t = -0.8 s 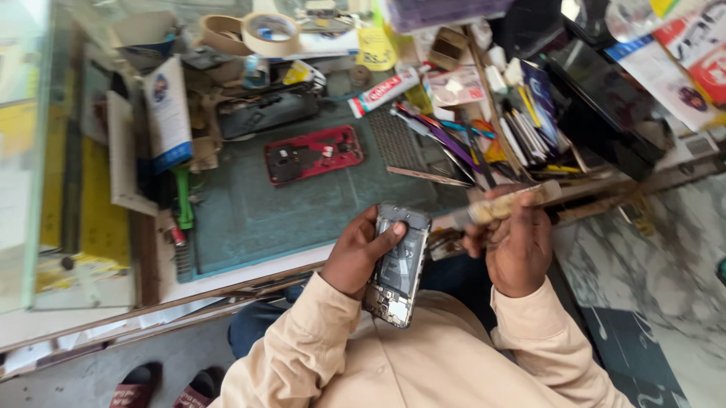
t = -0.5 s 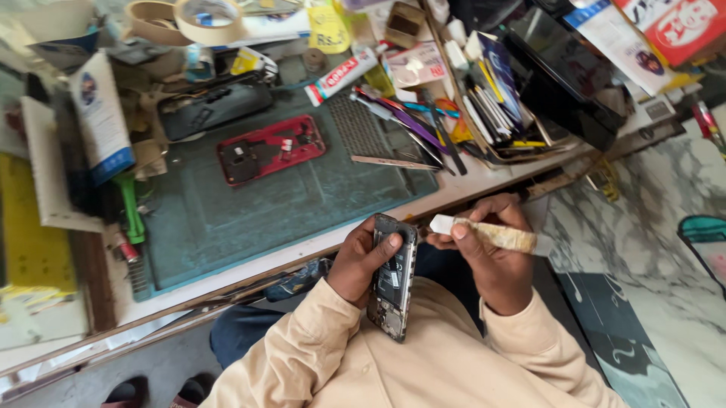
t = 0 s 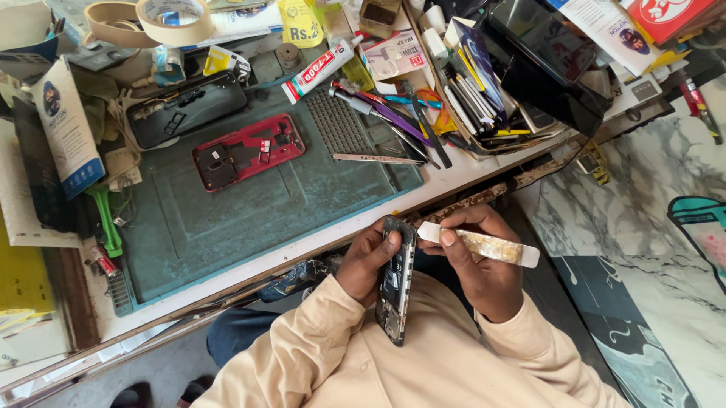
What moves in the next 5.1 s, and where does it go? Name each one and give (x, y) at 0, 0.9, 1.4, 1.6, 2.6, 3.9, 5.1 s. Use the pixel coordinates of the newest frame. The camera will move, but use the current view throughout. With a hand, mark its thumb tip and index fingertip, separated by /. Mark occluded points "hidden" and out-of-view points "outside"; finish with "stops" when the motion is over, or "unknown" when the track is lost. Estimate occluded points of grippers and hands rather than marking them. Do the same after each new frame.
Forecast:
opened smartphone with exposed battery: (396, 280) (388, 276) (388, 274) (386, 274) (386, 278) (381, 277) (302, 247)
tape-wrapped flat metal pry tool: (479, 245) (471, 253) (446, 269) (459, 248) (463, 234) (440, 235) (272, 123)
small black phone speaker module: hidden hidden hidden hidden hidden (380, 227) (251, 132)
left hand: (397, 236)/(409, 232) (402, 246)/(398, 230) (402, 245)/(393, 229) (398, 243)/(388, 226) (399, 246)/(389, 223) (393, 248)/(385, 218) (327, 222)/(313, 195)
right hand: (446, 236)/(445, 225) (435, 239)/(442, 230) (422, 241)/(434, 234) (426, 236)/(433, 228) (438, 235)/(440, 222) (401, 238)/(410, 212) (251, 131)/(255, 112)

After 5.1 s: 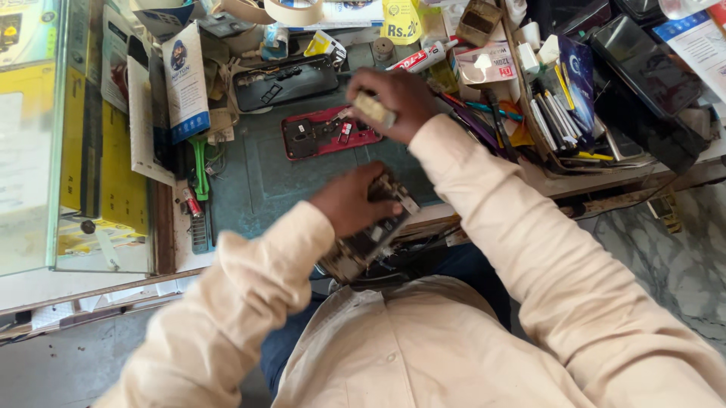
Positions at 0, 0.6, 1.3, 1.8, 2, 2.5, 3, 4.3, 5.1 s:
opened smartphone with exposed battery: (368, 230) (351, 193) (346, 187) (344, 191) (352, 195) stops
tape-wrapped flat metal pry tool: (373, 109) (474, 165) (428, 128) (424, 133) stops
left hand: (397, 211)/(387, 185) (378, 191)/(384, 155) (378, 209)/(381, 149) (376, 212)/(372, 143) (365, 219)/(357, 150) (323, 231)/(292, 176) (326, 225)/(302, 177) (317, 221)/(304, 177) (316, 216)/(301, 178)
right hand: (350, 113)/(359, 96) (449, 158)/(456, 143) (432, 147)/(450, 132) (403, 175)/(405, 155) (394, 184)/(393, 162) (395, 213)/(386, 162) (399, 214)/(390, 164) (339, 200)/(343, 197) (336, 217)/(340, 203)

